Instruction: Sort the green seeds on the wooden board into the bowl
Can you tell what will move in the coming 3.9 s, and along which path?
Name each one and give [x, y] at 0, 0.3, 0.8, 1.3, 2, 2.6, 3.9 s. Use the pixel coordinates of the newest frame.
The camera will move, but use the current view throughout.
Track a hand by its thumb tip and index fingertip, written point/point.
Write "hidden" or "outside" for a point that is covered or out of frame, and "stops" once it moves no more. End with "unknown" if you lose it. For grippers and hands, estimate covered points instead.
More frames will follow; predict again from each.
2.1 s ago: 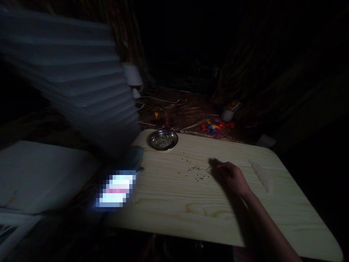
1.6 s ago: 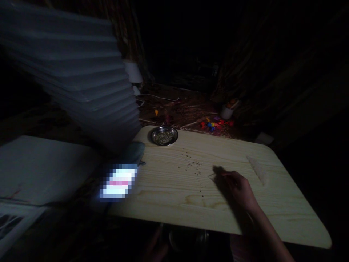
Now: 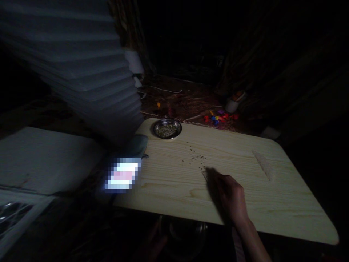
clear plastic set square: [209, 182] [223, 181] [213, 181] [201, 201] [197, 191] [198, 187] [190, 191]
large steel bowl: [185, 237] [186, 235] [183, 233] [179, 235] [179, 235] [179, 236] [172, 234]
left hand: [166, 226]/[167, 224] [169, 226]/[169, 228] [165, 225]/[166, 227] [158, 232]/[157, 218] [156, 235]/[154, 220] [155, 235]/[153, 220] [152, 230]/[153, 224]
right hand: [217, 182]/[214, 178] [233, 179]/[230, 175] [222, 180]/[219, 178] [210, 196]/[207, 198] [210, 191]/[206, 192] [207, 185]/[203, 185] [200, 190]/[195, 189]

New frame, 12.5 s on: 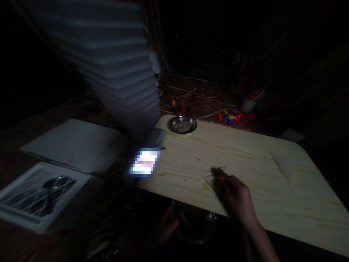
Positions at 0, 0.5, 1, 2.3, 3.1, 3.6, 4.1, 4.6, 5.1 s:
clear plastic set square: [212, 183] [195, 179] [220, 179] [229, 185] [225, 180] [216, 178] [193, 173] [183, 178] [186, 184]
large steel bowl: [194, 222] [184, 218] [184, 217] [193, 220] [190, 219] [190, 218] [178, 213] [178, 215] [182, 218]
scattered green seeds: [208, 172] [216, 169] [211, 171] [215, 171] [215, 170] [207, 171] [212, 166] stops
left hand: [177, 218]/[177, 204] [167, 213]/[167, 207] [169, 208]/[170, 208] [178, 209]/[178, 211] [175, 208]/[175, 211] [174, 209]/[175, 211] [165, 206]/[167, 208] [165, 212]/[167, 211] [166, 210]/[168, 210]
right hand: [222, 181]/[218, 179] [204, 177]/[200, 176] [234, 180]/[232, 179] [238, 183]/[235, 183] [237, 181]/[233, 180] [226, 177]/[222, 176] [203, 172]/[198, 172] [193, 174]/[183, 174] [196, 182]/[189, 181]

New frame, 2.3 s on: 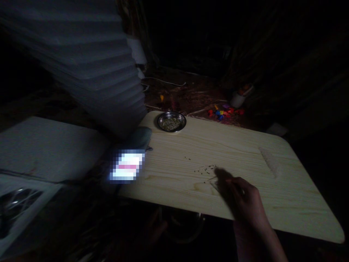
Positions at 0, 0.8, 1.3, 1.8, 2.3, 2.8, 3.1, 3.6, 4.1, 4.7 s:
clear plastic set square: [219, 185] [215, 180] [207, 179] [182, 176] [170, 182] [175, 189] [160, 196] [188, 146] [186, 156] [176, 187]
large steel bowl: [183, 223] [180, 223] [180, 222] [167, 219] [167, 221] [171, 224] [165, 224] [171, 223] [174, 224] [171, 227]
scattered green seeds: [205, 170] [206, 170] [197, 173] [201, 170] stops
left hand: [167, 214]/[167, 216] [164, 214]/[164, 216] [163, 215]/[164, 216] [151, 213]/[154, 214] [152, 220]/[155, 218] [153, 218]/[156, 216] [151, 218]/[155, 215] [154, 212]/[157, 209] [157, 215]/[161, 213] [156, 220]/[159, 217]
right hand: [229, 183]/[225, 182] [227, 180]/[224, 179] [216, 177]/[213, 175] [192, 174]/[188, 173] [182, 177]/[171, 178] [185, 185]/[177, 185] [171, 193]/[157, 193] [195, 143]/[190, 143] [197, 153]/[190, 154] [184, 182]/[175, 184]

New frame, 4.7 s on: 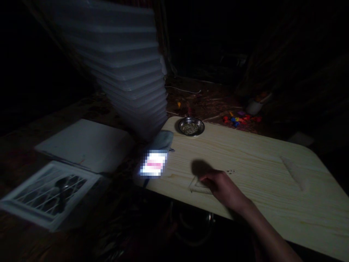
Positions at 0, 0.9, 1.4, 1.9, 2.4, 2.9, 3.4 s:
clear plastic set square: [198, 186] [201, 161] [215, 176] [224, 199] [221, 187] [204, 193] [214, 200]
large steel bowl: [193, 223] [196, 223] [200, 225] [201, 229] [197, 227] [195, 226] [193, 225]
scattered green seeds: [230, 172] [205, 170] [205, 183] [226, 175] [208, 184] [231, 174] [231, 174]
left hand: [179, 215]/[181, 213] [182, 211]/[184, 211] [182, 213]/[182, 211] [182, 225]/[183, 209] [177, 222]/[174, 209] unknown
right hand: [206, 182]/[197, 183] [207, 158]/[202, 157] [228, 177]/[222, 174] [238, 205]/[231, 200] [235, 190]/[229, 187] [216, 194]/[210, 191] [228, 197]/[223, 195]

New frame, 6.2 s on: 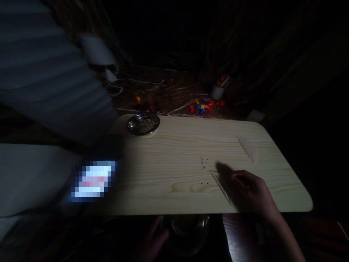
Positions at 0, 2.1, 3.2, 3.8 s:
clear plastic set square: [222, 183] [217, 190] [202, 174] [201, 189]
scattered green seeds: [204, 164] [204, 164] [195, 171] [194, 173]
right hand: [233, 179]/[229, 178] [228, 187]/[226, 185] [212, 170]/[210, 168] [212, 182]/[209, 180]

